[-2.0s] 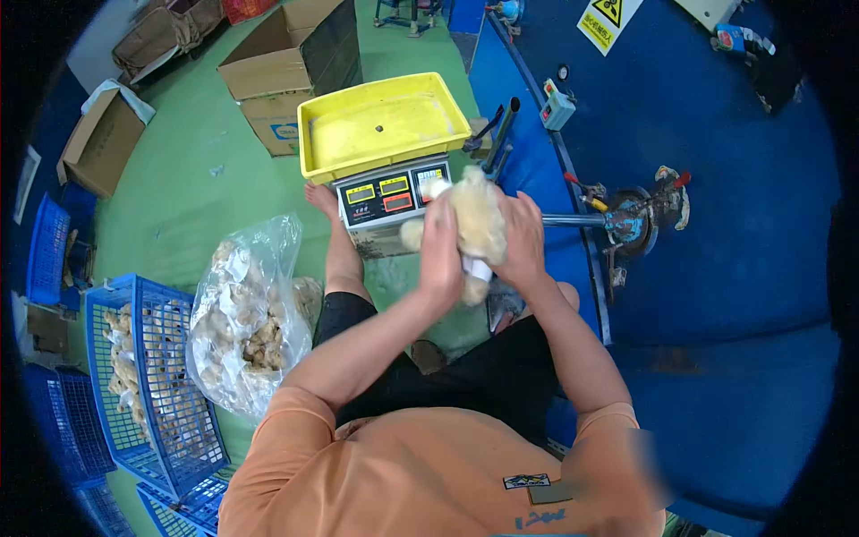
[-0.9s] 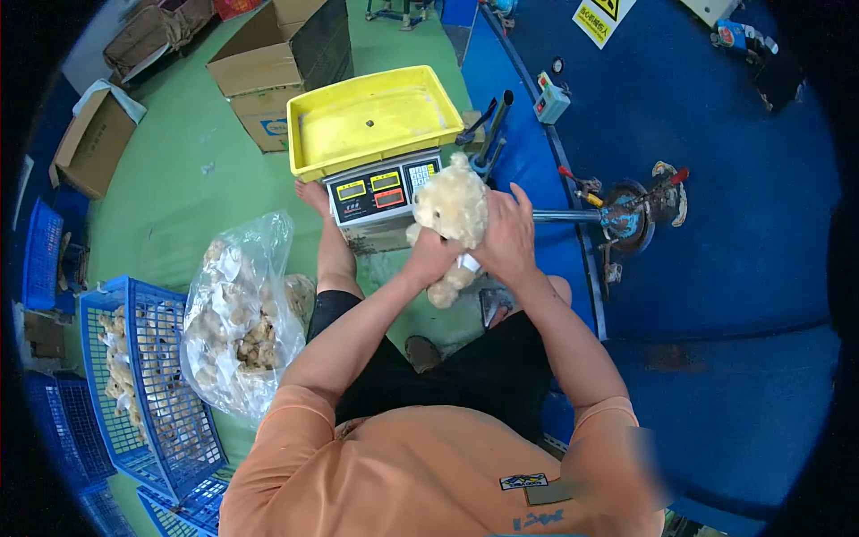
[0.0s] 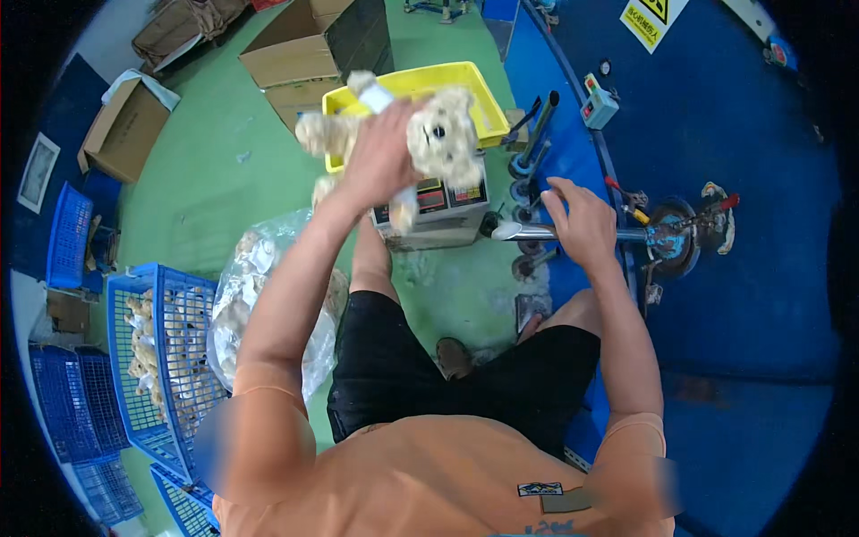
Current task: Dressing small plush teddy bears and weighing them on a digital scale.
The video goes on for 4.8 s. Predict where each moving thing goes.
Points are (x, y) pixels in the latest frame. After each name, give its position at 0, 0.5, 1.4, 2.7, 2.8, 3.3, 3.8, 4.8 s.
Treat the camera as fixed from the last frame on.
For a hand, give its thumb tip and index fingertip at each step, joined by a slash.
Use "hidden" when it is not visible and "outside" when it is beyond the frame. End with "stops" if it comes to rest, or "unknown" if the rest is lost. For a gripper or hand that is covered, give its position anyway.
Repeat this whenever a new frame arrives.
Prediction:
cream teddy bear in white shirt: (400, 138) (406, 104) (405, 101) (468, 252) (477, 247) (467, 240) (251, 278) hidden
left hand: (424, 161)/(432, 100) (440, 229)/(443, 197) (395, 121)/(390, 96) (448, 249)/(445, 230) (474, 248)/(466, 223) (476, 227)/(472, 204) (200, 266)/(214, 273) (285, 324)/(285, 326)
right hand: (547, 196)/(556, 187) (549, 192)/(558, 201) (549, 191)/(558, 199) (550, 185)/(562, 201) (546, 183)/(558, 198) (551, 182)/(561, 195) (571, 183)/(574, 181) (592, 176)/(587, 185)

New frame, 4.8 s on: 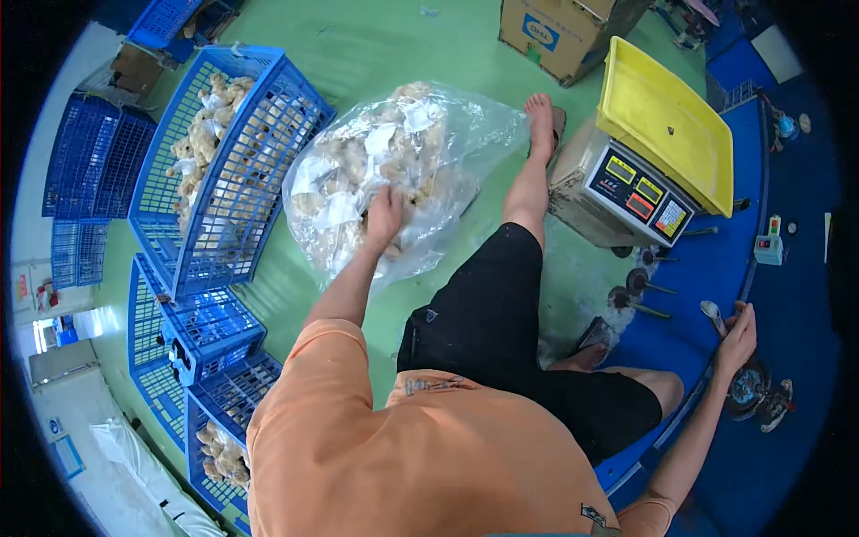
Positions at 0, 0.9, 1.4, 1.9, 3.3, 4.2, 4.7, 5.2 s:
cream teddy bear in white shirt: hidden (632, 306) (641, 285) (666, 269) (665, 282) (697, 317) (708, 309) (713, 311)
left hand: (397, 196)/(393, 197) (644, 287)/(641, 262) (645, 264)/(643, 263) (674, 270)/(671, 268) (684, 264)/(682, 257) (706, 280)/(705, 277) (693, 276)/(695, 264) (706, 286)/(702, 284)
right hand: (748, 308)/(736, 305) (637, 291)/(656, 278) (648, 311)/(660, 299) (643, 302)/(650, 305) (679, 275)/(694, 274) (688, 309)/(704, 307) (727, 298)/(727, 310) (725, 295)/(724, 311)

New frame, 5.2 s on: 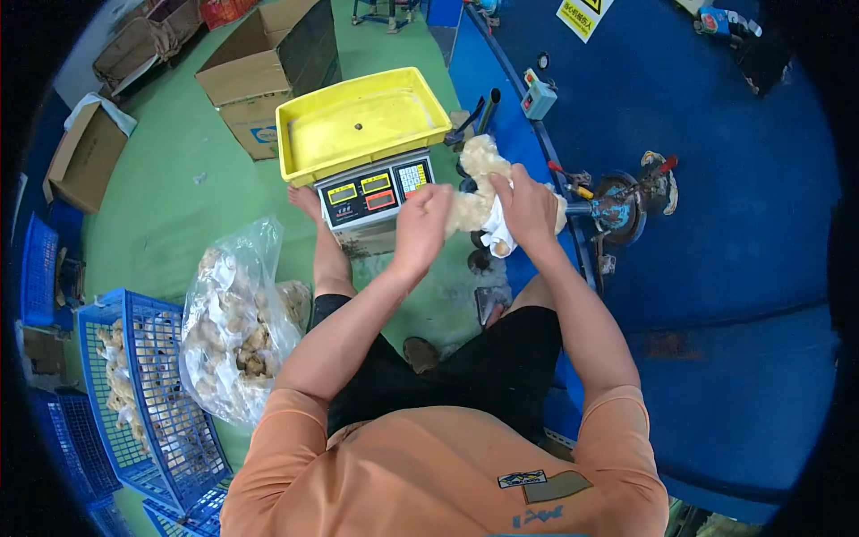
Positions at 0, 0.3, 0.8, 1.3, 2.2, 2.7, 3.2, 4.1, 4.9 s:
cream teddy bear in white shirt: (493, 203) (471, 206) (451, 224) (464, 221) (460, 204) (476, 239) (463, 232) (460, 230) (447, 221)
left hand: (452, 198)/(455, 199) (420, 193)/(431, 199) (444, 244)/(429, 194) (461, 255)/(435, 197) (432, 243)/(406, 179) (457, 253)/(444, 234) (444, 216)/(444, 213) (437, 192)/(453, 185) (420, 185)/(434, 178)
right hand: (493, 179)/(514, 188) (473, 179)/(494, 189) (440, 193)/(455, 198) (507, 237)/(513, 227) (509, 218)/(519, 216) (510, 212)/(520, 204) (510, 215)/(522, 208) (465, 230)/(485, 180) (456, 223)/(464, 181)

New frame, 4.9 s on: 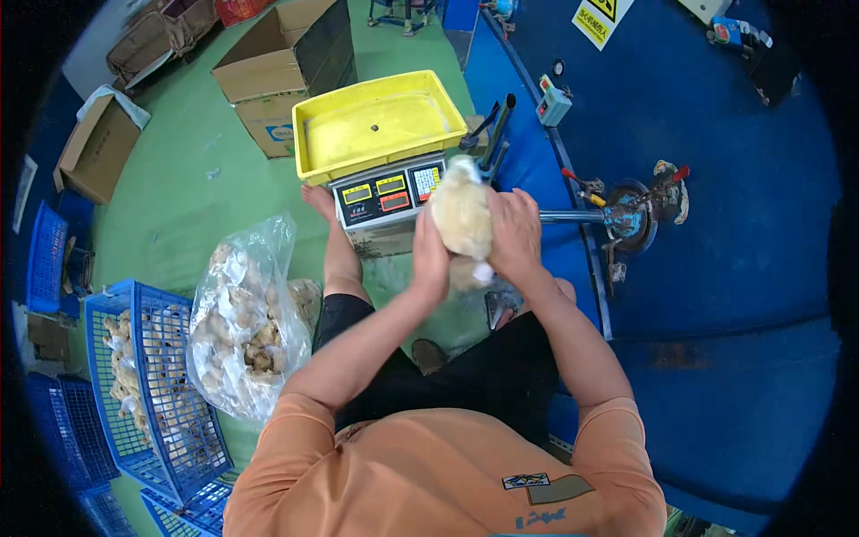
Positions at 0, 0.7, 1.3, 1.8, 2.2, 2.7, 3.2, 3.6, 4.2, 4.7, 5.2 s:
cream teddy bear in white shirt: (463, 224) (489, 214) (450, 226) (421, 225) (355, 125) (380, 108) (380, 108) (366, 119) (308, 261) hidden hidden
left hand: (437, 187)/(451, 181) (458, 206)/(464, 194) (467, 239)/(452, 208) (447, 239)/(443, 198) (366, 138)/(373, 105) (413, 310)/(412, 289) (394, 93)/(401, 62) (378, 123)/(371, 113) (281, 256)/(294, 246) (231, 336)/(239, 335) (314, 354)/(312, 355)
right hand: (472, 227)/(481, 185) (493, 227)/(499, 191) (477, 235)/(481, 195) (476, 236)/(474, 203) (503, 191)/(511, 184) (510, 185)/(518, 189) (509, 188)/(517, 194) (509, 187)/(517, 193) (523, 183)/(529, 190) (536, 175)/(533, 172) (555, 174)/(550, 180)

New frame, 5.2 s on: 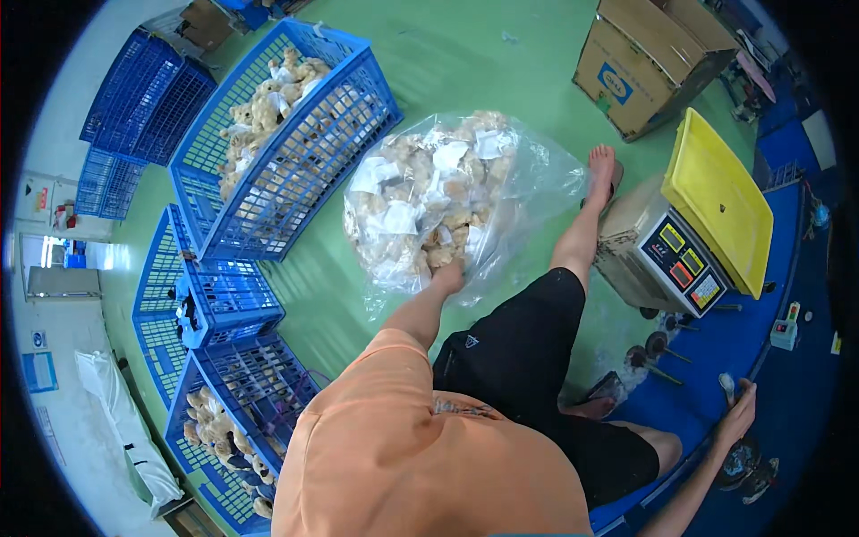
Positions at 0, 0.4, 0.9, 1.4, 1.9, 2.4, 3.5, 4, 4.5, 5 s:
cream teddy bear in white shirt: hidden (440, 238) (564, 190) (654, 383) (662, 357) (662, 351) (667, 348) (656, 355) (672, 359) (712, 357)
left hand: (459, 264)/(454, 261) (458, 252)/(452, 251) (525, 165)/(530, 166) (650, 328)/(664, 365) (674, 332)/(674, 325) (674, 330)/(678, 325) (687, 327)/(689, 318) (681, 328)/(683, 315) (690, 336)/(693, 327) (738, 348)/(735, 344)
right hand: (751, 389)/(741, 381) (752, 388)/(741, 382) (722, 360)/(724, 348) (664, 377)/(673, 357) (642, 392)/(654, 383) (660, 363)/(672, 357) (660, 363)/(668, 362) (678, 363)/(679, 364) (679, 369)/(685, 368) (691, 370)/(693, 369)

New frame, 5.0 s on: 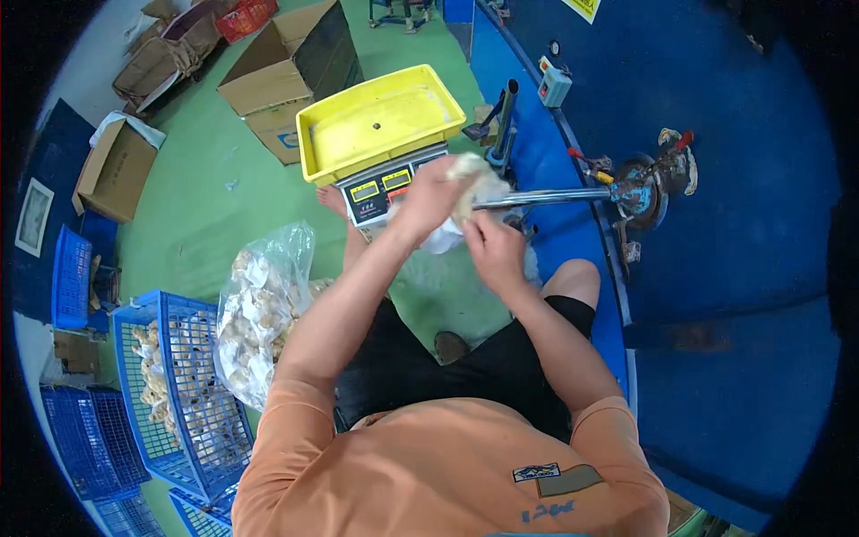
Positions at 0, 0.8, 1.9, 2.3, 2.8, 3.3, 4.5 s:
cream teddy bear in white shirt: (464, 201) (490, 209) (485, 217) (523, 212) (520, 211) (479, 213) (532, 192)
left hand: (465, 170)/(469, 169) (461, 235)/(462, 199) (455, 198)/(462, 197) (448, 188)/(457, 189) (465, 179)/(473, 178) (399, 179)/(417, 180) (477, 182)/(490, 189)
right hand: (465, 230)/(470, 226) (544, 198)/(538, 193) (474, 219)/(491, 196) (534, 164)/(553, 176) (511, 211)/(521, 193) (456, 215)/(475, 198) (557, 153)/(570, 168)

